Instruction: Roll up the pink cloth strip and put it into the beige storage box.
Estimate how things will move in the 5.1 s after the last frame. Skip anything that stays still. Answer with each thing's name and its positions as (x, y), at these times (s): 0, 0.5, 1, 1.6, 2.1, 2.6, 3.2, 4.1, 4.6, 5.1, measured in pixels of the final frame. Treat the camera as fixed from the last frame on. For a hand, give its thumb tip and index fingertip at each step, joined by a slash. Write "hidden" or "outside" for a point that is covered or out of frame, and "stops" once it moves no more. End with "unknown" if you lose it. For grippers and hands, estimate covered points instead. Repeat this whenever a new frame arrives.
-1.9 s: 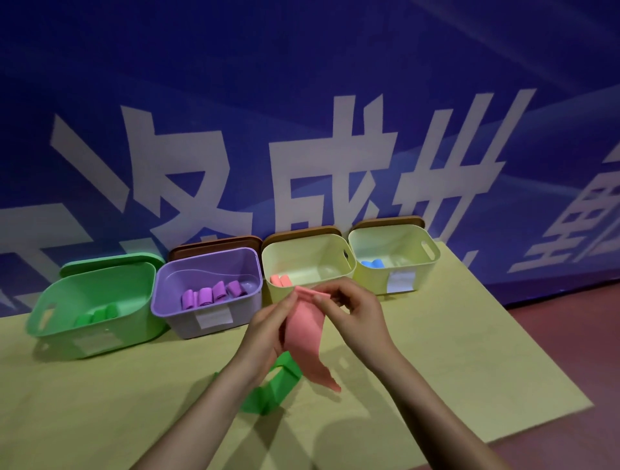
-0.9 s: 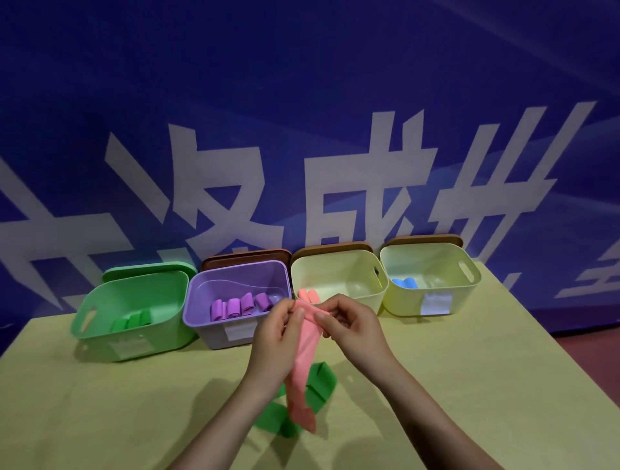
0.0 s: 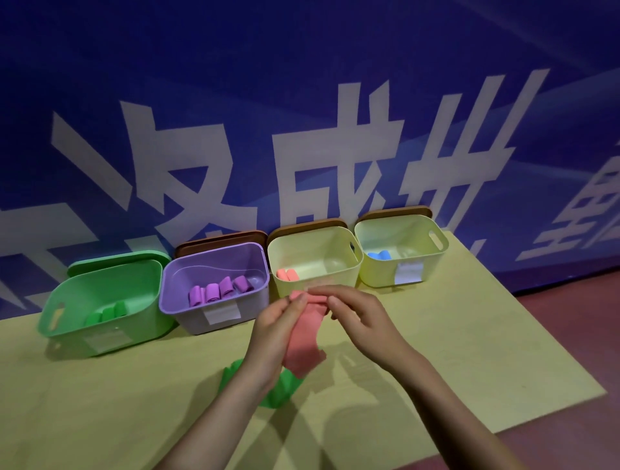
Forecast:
pink cloth strip: (305, 334) (304, 316) (286, 340) (294, 333) (302, 316) (285, 311) (310, 312) (284, 329) (313, 343) (302, 334)
left hand: (306, 293)/(321, 297) (298, 286)/(309, 286) (284, 284)/(290, 296) (294, 296)/(301, 305) (305, 294)/(308, 298) (271, 286)/(288, 284) (302, 296)/(319, 297) (277, 285)/(295, 289) (315, 306)/(329, 312) (303, 304)/(316, 310)
right hand: (324, 297)/(307, 290) (312, 289)/(301, 286) (299, 291)/(294, 299) (304, 305)/(297, 303) (306, 296)/(301, 294) (291, 290)/(283, 280) (312, 302)/(307, 298) (295, 295)/(286, 284) (334, 309)/(322, 302) (315, 304)/(303, 292)

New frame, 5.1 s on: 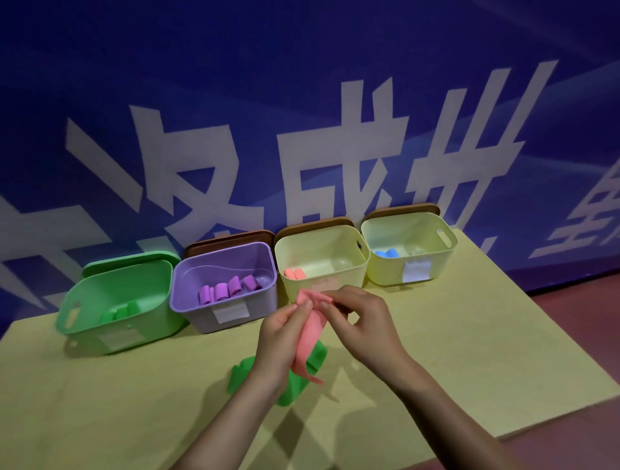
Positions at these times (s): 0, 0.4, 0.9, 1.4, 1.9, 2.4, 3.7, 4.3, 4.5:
pink cloth strip: (309, 330) (300, 315) (319, 333) (344, 340) (323, 328) (314, 308) (326, 331) (310, 310) (311, 300)
left hand: (310, 301)/(323, 306) (297, 276)/(315, 290) (320, 304)/(331, 316) (345, 313)/(358, 317) (322, 303)/(333, 310) (315, 292)/(324, 298) (321, 309)/(344, 317) (303, 294)/(318, 296) (310, 288)/(321, 291)
right hand: (322, 301)/(310, 288) (312, 285)/(299, 273) (341, 310)/(325, 296) (364, 318)/(353, 304) (332, 307)/(320, 291) (322, 292)/(310, 272) (327, 321)/(329, 325) (320, 300)/(312, 286) (320, 294)/(313, 280)

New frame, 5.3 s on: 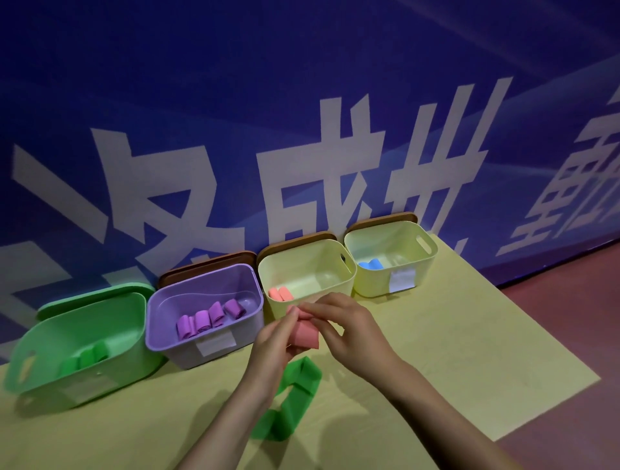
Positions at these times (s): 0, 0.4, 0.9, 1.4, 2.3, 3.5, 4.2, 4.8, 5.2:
pink cloth strip: (304, 331) (305, 313) (317, 324) (343, 331) (320, 332) (301, 302) (296, 285) (293, 290) (293, 289)
left hand: (297, 310)/(312, 309) (297, 311)/(313, 305) (312, 318)/(328, 319) (330, 331)/(340, 332) (311, 330)/(326, 326) (296, 303)/(298, 298) (260, 281)/(259, 271) stops
right hand: (313, 316)/(296, 298) (309, 307)/(303, 299) (320, 322)/(321, 323) (347, 334)/(346, 327) (323, 331)/(319, 317) (304, 303)/(302, 299) (299, 281)/(305, 284) (294, 289)/(300, 292) (292, 288)/(300, 291)

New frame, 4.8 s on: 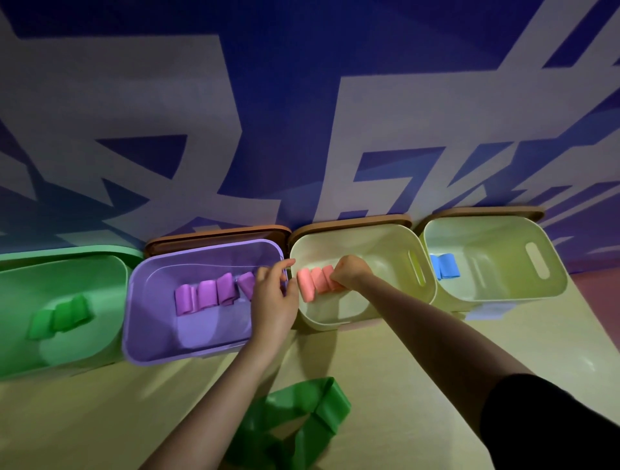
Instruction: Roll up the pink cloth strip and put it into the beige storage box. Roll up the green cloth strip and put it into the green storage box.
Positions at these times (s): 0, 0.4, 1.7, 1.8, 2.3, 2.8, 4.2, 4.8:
green cloth strip: (293, 423) (293, 423) (293, 423) (293, 423) (287, 413) (285, 413) outside outside
left hand: (290, 279)/(294, 259) (289, 278)/(293, 258) (269, 431)/(283, 423) (276, 431)/(289, 419) (310, 429)/(305, 406) (298, 420)/(300, 403) outside outside
right hand: (333, 275)/(339, 279) (330, 273)/(338, 277) (353, 430)/(358, 444) (353, 436)/(360, 451) (341, 418)/(347, 399) (339, 410)/(340, 399) outside outside

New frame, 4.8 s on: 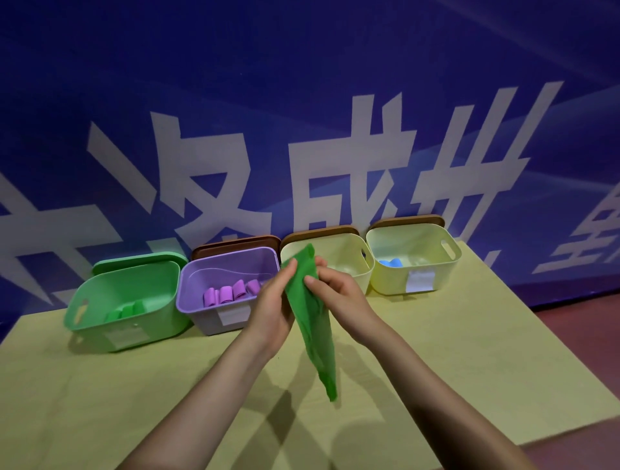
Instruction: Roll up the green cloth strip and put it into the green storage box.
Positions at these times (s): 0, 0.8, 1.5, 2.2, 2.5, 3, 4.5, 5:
green cloth strip: (314, 320) (294, 295) (262, 299) (248, 288) (251, 296) (292, 296) (296, 331) (300, 328)
left hand: (294, 259)/(316, 258) (257, 224)/(285, 216) (200, 222)/(216, 213) (167, 234)/(185, 221) (176, 248)/(183, 242) (259, 232)/(278, 231) (292, 277)/(304, 275) (287, 271)/(312, 281)
right hand: (305, 277)/(295, 287) (275, 273)/(283, 286) (278, 340)/(280, 337) (306, 326)/(303, 332) (314, 316)/(315, 334) (310, 334)/(308, 325) (305, 262)/(302, 265) (311, 271)/(296, 261)

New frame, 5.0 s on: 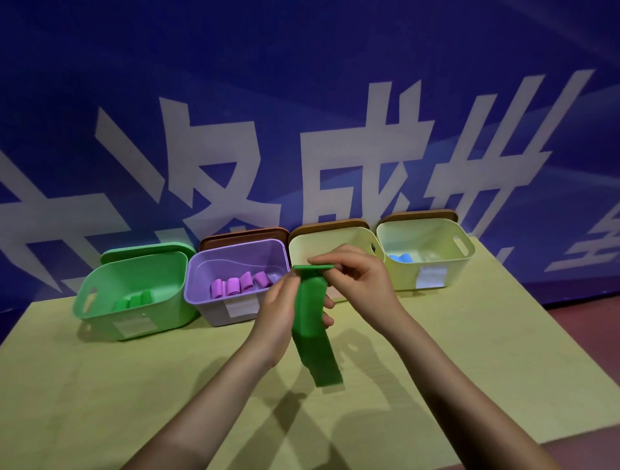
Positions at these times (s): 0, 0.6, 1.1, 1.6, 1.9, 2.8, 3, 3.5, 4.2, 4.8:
green cloth strip: (311, 325) (291, 309) (297, 329) (321, 325) (323, 351) (332, 311) (336, 293) (336, 293) (318, 317) (287, 357)
left hand: (298, 265)/(324, 276) (283, 264)/(310, 274) (293, 267)/(314, 273) (327, 278)/(336, 289) (321, 283)/(340, 293) (320, 265)/(335, 261) (322, 266)/(337, 263) (323, 262)/(334, 262) (315, 272)/(329, 272) (266, 326)/(283, 318)
right hand: (323, 266)/(308, 255) (308, 265)/(294, 257) (317, 268)/(298, 262) (326, 288)/(331, 293) (329, 292)/(337, 297) (341, 263)/(330, 256) (344, 259)/(331, 255) (349, 254)/(333, 253) (327, 275)/(328, 277) (287, 317)/(281, 311)

